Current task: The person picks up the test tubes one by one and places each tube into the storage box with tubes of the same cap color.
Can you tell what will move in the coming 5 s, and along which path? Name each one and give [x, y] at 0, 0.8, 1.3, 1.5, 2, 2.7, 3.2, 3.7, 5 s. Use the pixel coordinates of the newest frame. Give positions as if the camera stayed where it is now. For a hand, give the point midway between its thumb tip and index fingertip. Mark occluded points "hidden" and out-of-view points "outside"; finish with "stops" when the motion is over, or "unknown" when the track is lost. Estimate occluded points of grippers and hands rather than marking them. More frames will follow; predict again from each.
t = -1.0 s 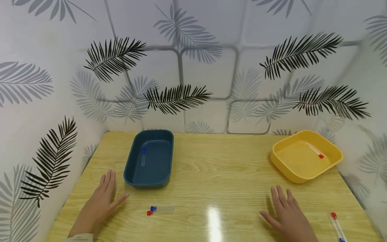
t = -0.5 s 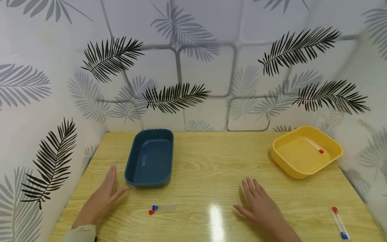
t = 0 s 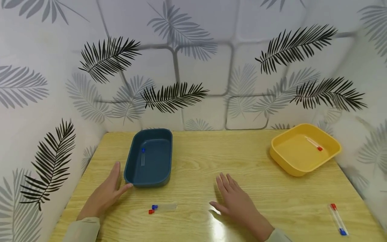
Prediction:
dark blue storage box: [149, 158] [149, 158] [149, 158] [150, 157] [152, 157] [158, 156] [165, 156] [169, 156] [187, 161]
left hand: [132, 169] [135, 169] [138, 169] [138, 168] [142, 167] [148, 167] unknown
right hand: [213, 184] [184, 172] [172, 172] [171, 171] [172, 170] [177, 168] [183, 169] [187, 170] [204, 176]

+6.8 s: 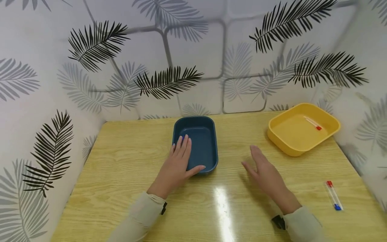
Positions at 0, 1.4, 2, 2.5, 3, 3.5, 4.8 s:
yellow storage box: [303, 130] [303, 130] [302, 128] [297, 128] [293, 128] [285, 130] [263, 136]
left hand: [197, 150] [285, 154] [280, 147] [281, 149] [280, 154] [277, 155] [271, 166]
right hand: [244, 151] [317, 131] [316, 131] [310, 128] [304, 126] [294, 123] [267, 120]

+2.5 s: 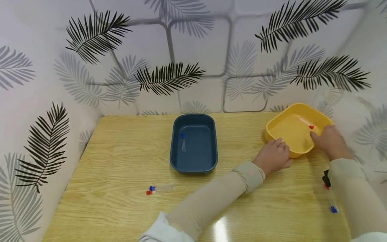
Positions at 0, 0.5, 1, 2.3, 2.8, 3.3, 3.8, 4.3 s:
yellow storage box: [299, 130] [294, 130] [286, 131] [264, 137] [255, 140] [249, 141] stops
left hand: [281, 151] [280, 155] [277, 156] [271, 167] [266, 170] [260, 172] [256, 172] [255, 173]
right hand: [310, 130] [304, 128] [294, 125] [268, 121] [258, 121] unknown

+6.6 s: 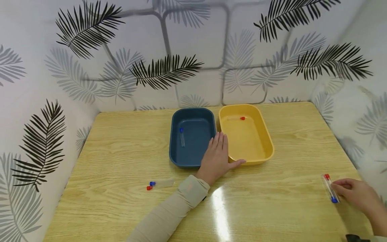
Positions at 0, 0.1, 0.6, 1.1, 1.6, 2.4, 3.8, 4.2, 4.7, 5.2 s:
red-capped test tube: [332, 188] [332, 187] [331, 186] [331, 185] [332, 185] [341, 173] [278, 132] [262, 133] [244, 137] [231, 138]
right hand: [323, 178] [323, 178] [320, 178] [319, 178] [321, 177] [326, 166] [270, 131] [256, 131] [241, 134] [229, 134]

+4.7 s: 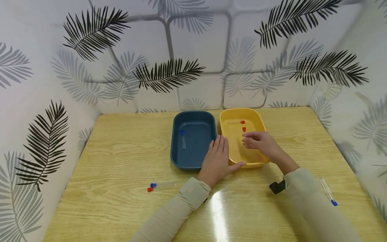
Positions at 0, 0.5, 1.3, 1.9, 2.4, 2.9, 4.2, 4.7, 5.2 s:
red-capped test tube: [244, 140] [232, 141] [229, 142] stops
right hand: [241, 137] [230, 137] [226, 138] [226, 139] [226, 139] [229, 137] [261, 133] [256, 143] [256, 143]

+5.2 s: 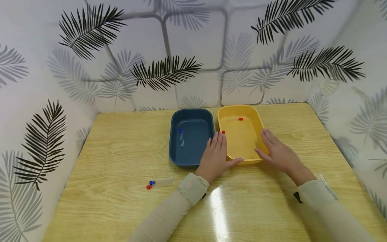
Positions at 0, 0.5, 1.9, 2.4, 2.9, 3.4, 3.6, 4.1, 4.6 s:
red-capped test tube: [160, 186] [160, 186] [160, 186] [160, 186] [162, 186] [161, 188] [160, 190] [161, 191] [173, 188]
left hand: [231, 144] [222, 144] [163, 180] [163, 183] [163, 183] [163, 185] [163, 186] [164, 186] [177, 182]

